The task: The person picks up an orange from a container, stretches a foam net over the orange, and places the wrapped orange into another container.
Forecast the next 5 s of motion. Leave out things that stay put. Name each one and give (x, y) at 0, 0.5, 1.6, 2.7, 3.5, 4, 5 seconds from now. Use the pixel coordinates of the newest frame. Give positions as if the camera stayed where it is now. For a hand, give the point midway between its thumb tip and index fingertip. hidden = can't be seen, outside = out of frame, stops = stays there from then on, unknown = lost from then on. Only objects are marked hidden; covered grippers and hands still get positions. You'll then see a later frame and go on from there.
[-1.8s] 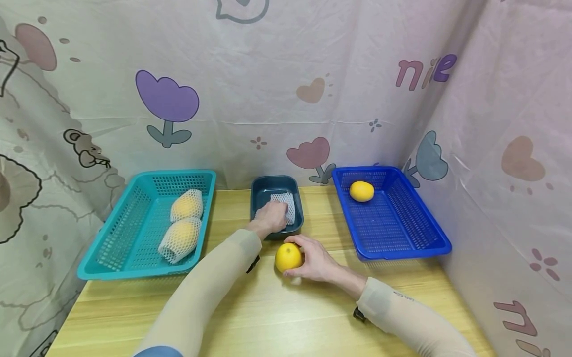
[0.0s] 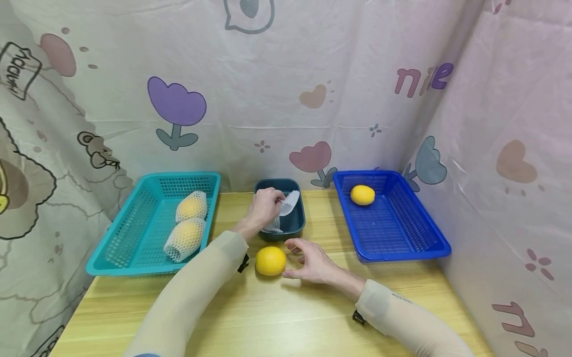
white foam net sleeve: (289, 203) (290, 202) (300, 202) (294, 215) (279, 224) (278, 230) (260, 245)
left hand: (277, 201) (274, 199) (277, 205) (281, 232) (274, 229) (265, 228) (238, 244)
right hand: (278, 262) (279, 253) (279, 225) (285, 219) (283, 220) (281, 226) (268, 238)

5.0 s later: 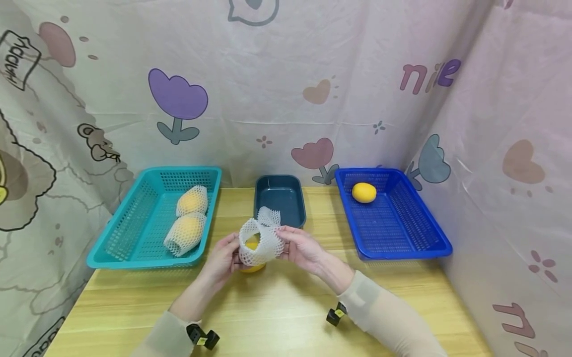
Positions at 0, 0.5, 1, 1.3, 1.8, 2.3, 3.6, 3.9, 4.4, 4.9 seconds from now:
orange: (252, 257) (252, 257) (252, 257) (252, 257) (252, 257) (252, 258) (255, 250) (253, 249) (259, 247) (261, 246)
white foam net sleeve: (261, 242) (251, 252) (253, 252) (252, 252) (252, 254) (251, 257) (255, 245) (254, 244) (260, 246) (261, 245)
left hand: (239, 241) (227, 249) (228, 253) (227, 254) (227, 255) (230, 254) (233, 242) (237, 240) stops
right hand: (269, 235) (260, 246) (260, 246) (262, 247) (261, 252) (260, 254) (265, 248) (264, 249) (268, 241) (272, 240)

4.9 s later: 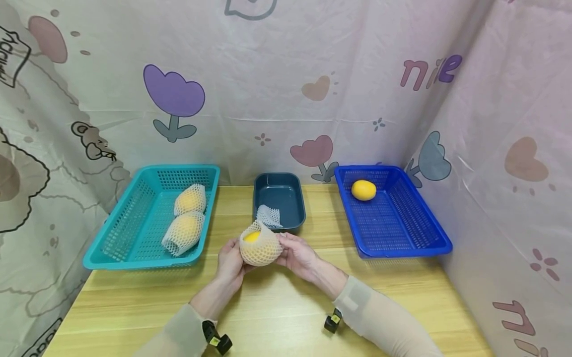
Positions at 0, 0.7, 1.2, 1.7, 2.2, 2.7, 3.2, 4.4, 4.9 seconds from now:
orange: (260, 247) (260, 245) (264, 242) (269, 239) (269, 237) (267, 237) (263, 235) (227, 213) (195, 209)
white foam net sleeve: (260, 244) (259, 242) (264, 239) (269, 234) (269, 232) (267, 231) (263, 230) (227, 210) (195, 206)
left hand: (238, 239) (240, 237) (243, 233) (256, 231) (264, 238) (260, 239) (257, 238) (218, 214) (186, 207)
right hand: (271, 240) (272, 238) (269, 233) (273, 231) (273, 230) (272, 230) (270, 232) (255, 242) (245, 241)

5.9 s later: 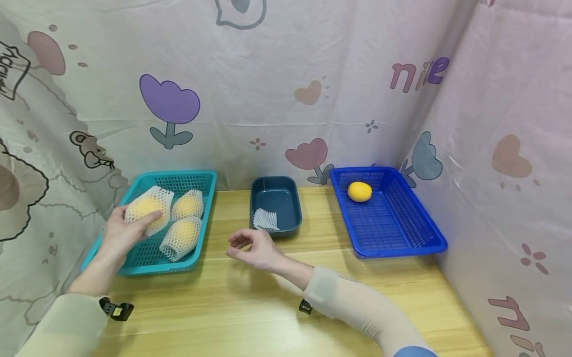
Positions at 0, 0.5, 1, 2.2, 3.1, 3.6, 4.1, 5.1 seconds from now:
left hand: (134, 209) (128, 212) (130, 215) (137, 210) (138, 210) (154, 212) (169, 219) (207, 230)
right hand: (220, 250) (206, 254) (192, 262) (183, 270) (183, 268) (183, 269) (190, 260) (228, 227)

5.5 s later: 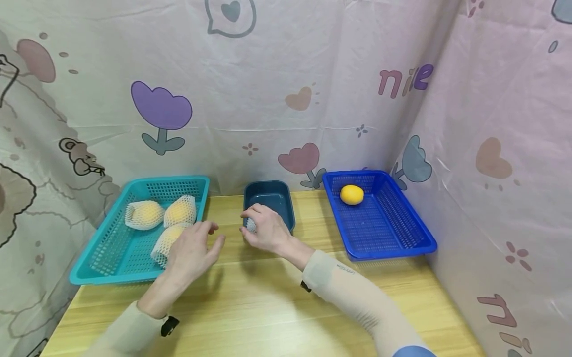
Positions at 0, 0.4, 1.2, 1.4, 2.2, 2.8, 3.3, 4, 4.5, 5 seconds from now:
left hand: (212, 235) (224, 236) (256, 234) (264, 236) (291, 244) (302, 247) (317, 253) (333, 259) (340, 257) (343, 254)
right hand: (234, 224) (252, 212) (290, 194) (298, 190) (328, 175) (338, 183) (340, 187) (344, 192) (344, 197) (345, 198)

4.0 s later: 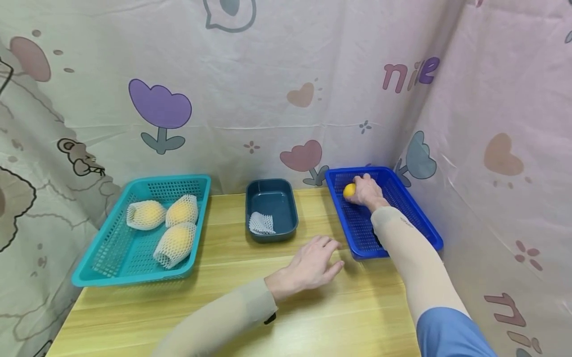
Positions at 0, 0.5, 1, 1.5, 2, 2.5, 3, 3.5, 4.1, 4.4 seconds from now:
orange: (354, 192) (353, 195) (354, 196) (354, 196) (353, 188) (349, 185) (339, 184) (325, 185) (309, 202) (300, 208)
left hand: (338, 258) (344, 257) (347, 253) (348, 253) (346, 254) (334, 249) (322, 238) (307, 225) (290, 211) (284, 212)
right hand: (347, 190) (347, 194) (348, 196) (348, 197) (347, 190) (343, 185) (331, 185) (316, 187) (298, 203) (289, 210)

